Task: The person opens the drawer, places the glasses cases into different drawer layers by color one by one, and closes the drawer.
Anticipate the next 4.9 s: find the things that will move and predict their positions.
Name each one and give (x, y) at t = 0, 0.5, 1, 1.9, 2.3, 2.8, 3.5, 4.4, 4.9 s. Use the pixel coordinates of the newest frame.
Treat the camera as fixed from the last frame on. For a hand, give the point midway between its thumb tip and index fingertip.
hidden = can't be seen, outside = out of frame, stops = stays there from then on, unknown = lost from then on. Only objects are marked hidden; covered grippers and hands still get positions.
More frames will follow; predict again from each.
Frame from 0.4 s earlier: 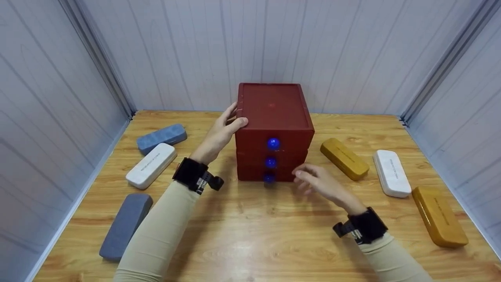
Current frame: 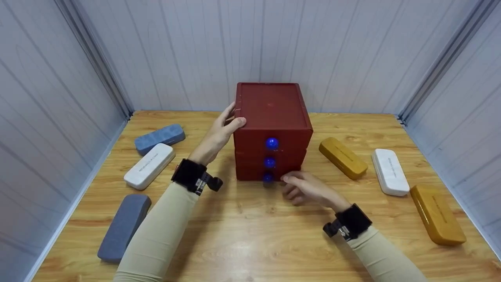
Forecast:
red drawer with blue knob: (268, 174) (268, 174) (268, 174) (267, 174) (267, 174) (268, 177) (269, 181) (269, 187) (270, 189)
right hand: (281, 179) (270, 182) (265, 180) (264, 181) (265, 182) (265, 186) (267, 196) (267, 207) (268, 211)

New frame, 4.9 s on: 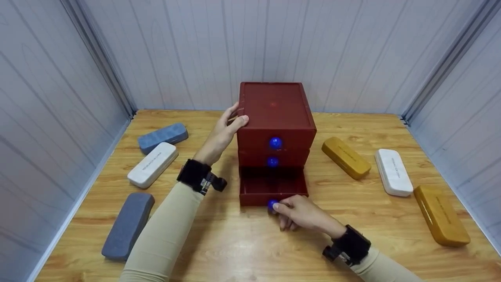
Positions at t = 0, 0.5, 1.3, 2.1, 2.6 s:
right hand: (271, 210) (272, 218) (289, 216) (342, 143) (340, 149)

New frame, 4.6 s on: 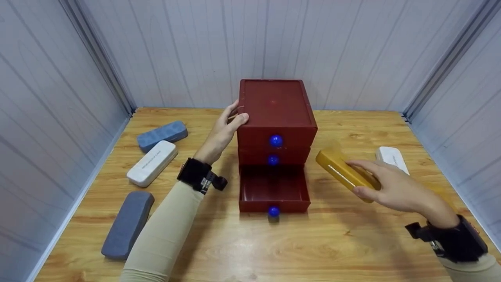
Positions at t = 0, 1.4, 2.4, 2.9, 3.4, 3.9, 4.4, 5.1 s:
yellow glasses case: (348, 175) (290, 184) (284, 178) (284, 178) (284, 179) (285, 180) (291, 184) (291, 184)
right hand: (346, 173) (287, 182) (281, 178) (280, 178) (281, 178) (285, 182) (287, 180) (335, 174)

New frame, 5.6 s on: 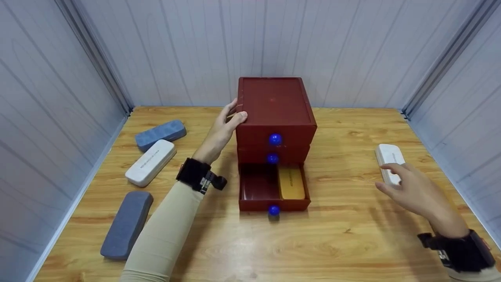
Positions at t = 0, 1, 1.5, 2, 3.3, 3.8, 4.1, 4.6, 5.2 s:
yellow glasses case: (441, 209) (439, 209) (438, 208) (439, 204) (343, 190) (303, 191) (293, 189) (280, 187) (267, 181)
right hand: (375, 173) (433, 199) (432, 205) (436, 198) (339, 189) (302, 190) (292, 189) (275, 183) (265, 177)

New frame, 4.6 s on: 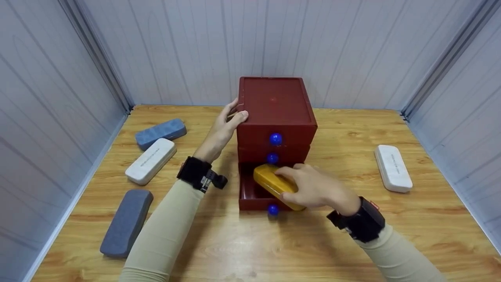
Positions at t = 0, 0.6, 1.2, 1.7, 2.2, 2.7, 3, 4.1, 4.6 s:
yellow glasses case: (279, 186) (267, 180) (259, 176) (257, 177) (252, 182) stops
right hand: (275, 182) (265, 176) (258, 175) (253, 175) (249, 175) (254, 179) (263, 187) (278, 217) (272, 217)

